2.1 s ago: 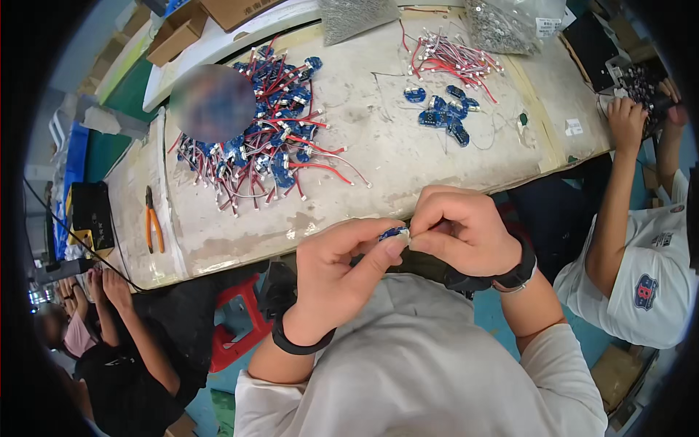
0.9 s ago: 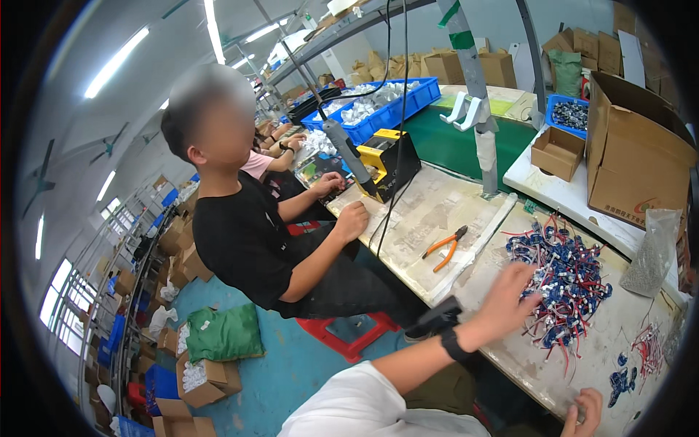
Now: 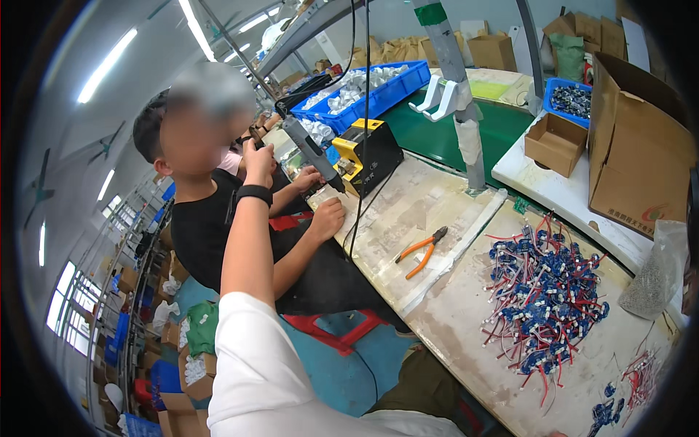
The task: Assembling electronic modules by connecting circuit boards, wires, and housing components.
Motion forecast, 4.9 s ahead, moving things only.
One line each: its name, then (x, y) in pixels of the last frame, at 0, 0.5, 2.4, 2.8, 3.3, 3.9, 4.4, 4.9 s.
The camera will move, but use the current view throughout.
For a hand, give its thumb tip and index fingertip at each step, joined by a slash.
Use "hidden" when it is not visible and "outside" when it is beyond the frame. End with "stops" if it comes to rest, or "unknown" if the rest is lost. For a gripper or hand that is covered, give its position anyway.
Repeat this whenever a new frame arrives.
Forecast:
small blue circuit board: hidden hidden hidden hidden (533, 421) outside outside outside
left hand: (271, 144)/(259, 136) (269, 148)/(257, 137) (602, 358)/(598, 362) (625, 388)/(630, 383) (531, 431)/(547, 413) outside outside outside

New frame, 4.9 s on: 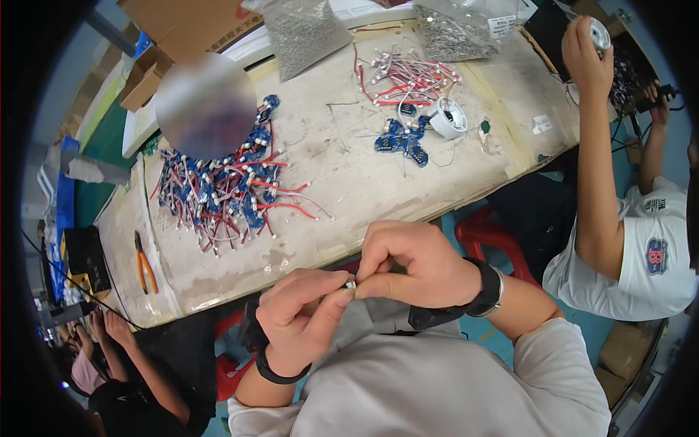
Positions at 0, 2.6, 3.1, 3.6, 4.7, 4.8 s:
small blue circuit board: (346, 283) hidden hidden (287, 237) (341, 256) (338, 263)
white round housing with wires: (448, 118) hidden (390, 214) (324, 215) (344, 244) (346, 246)

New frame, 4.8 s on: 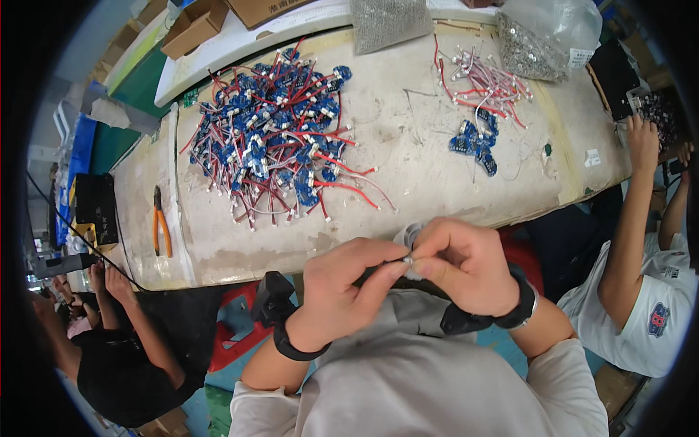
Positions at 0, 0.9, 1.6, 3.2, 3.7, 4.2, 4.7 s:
small blue circuit board: (403, 260) (404, 277) (410, 283) (410, 291) (168, 239) (146, 234) hidden
white round housing with wires: (411, 243) (419, 257) (406, 265) (429, 261) (210, 226) (136, 213) hidden
left hand: (399, 266)/(396, 252) (398, 280)/(400, 264) (406, 292)/(410, 278) (406, 295)/(405, 285) (153, 244)/(156, 232) (177, 244)/(177, 230) (207, 216)/(186, 210)
right hand: (417, 265)/(418, 259) (418, 277)/(421, 271) (418, 288)/(421, 282) (424, 291)/(423, 285) (479, 243)/(479, 225) (473, 244)/(471, 232) (510, 238)/(511, 231)

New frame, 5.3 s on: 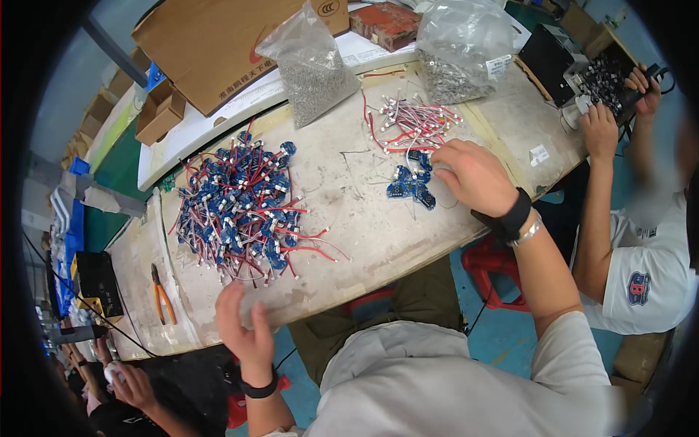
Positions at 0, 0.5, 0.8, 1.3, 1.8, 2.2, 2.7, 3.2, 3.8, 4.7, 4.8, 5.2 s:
left hand: (251, 304)/(238, 288) (304, 296)/(288, 277) (287, 334)/(266, 318) outside outside outside outside outside unknown
right hand: (441, 176)/(440, 165) (429, 211)/(423, 197) (384, 289)/(374, 276) outside outside outside outside unknown

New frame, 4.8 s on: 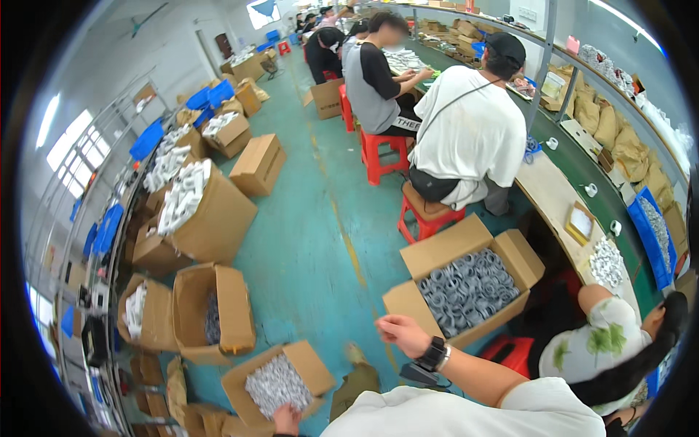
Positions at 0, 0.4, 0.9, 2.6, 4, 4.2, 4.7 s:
white housing with grey ring: hidden hidden (445, 55) (492, 90) (487, 90) (487, 90) (475, 80)
left hand: (288, 403)/(288, 405) (278, 229)/(279, 232) (307, 160)/(307, 163) (403, 110)/(403, 108) (444, 102)/(450, 105) (443, 103)/(449, 106) (439, 113)/(441, 118)
right hand: (384, 321)/(381, 324) (375, 189)/(373, 191) (411, 92)/(419, 94) (490, 98)/(500, 96) (488, 102)/(499, 101) (489, 103)/(500, 102) (486, 100)/(493, 99)

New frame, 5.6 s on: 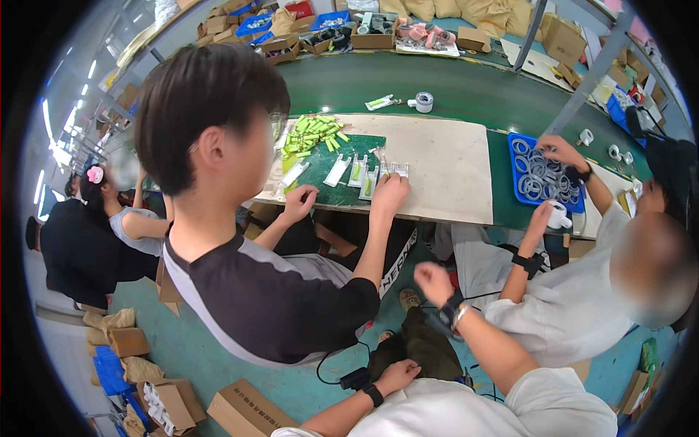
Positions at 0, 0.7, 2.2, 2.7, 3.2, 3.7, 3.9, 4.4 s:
left hand: (420, 368)/(416, 367) (345, 402)/(345, 404) (359, 391)/(356, 394) (399, 403)/(395, 402) (423, 403)/(416, 400) (462, 387)/(454, 383) (457, 382)/(450, 379) (449, 389)/(441, 387)
right hand: (421, 273)/(421, 270) (469, 377)/(471, 373) (475, 410)/(475, 407) unknown

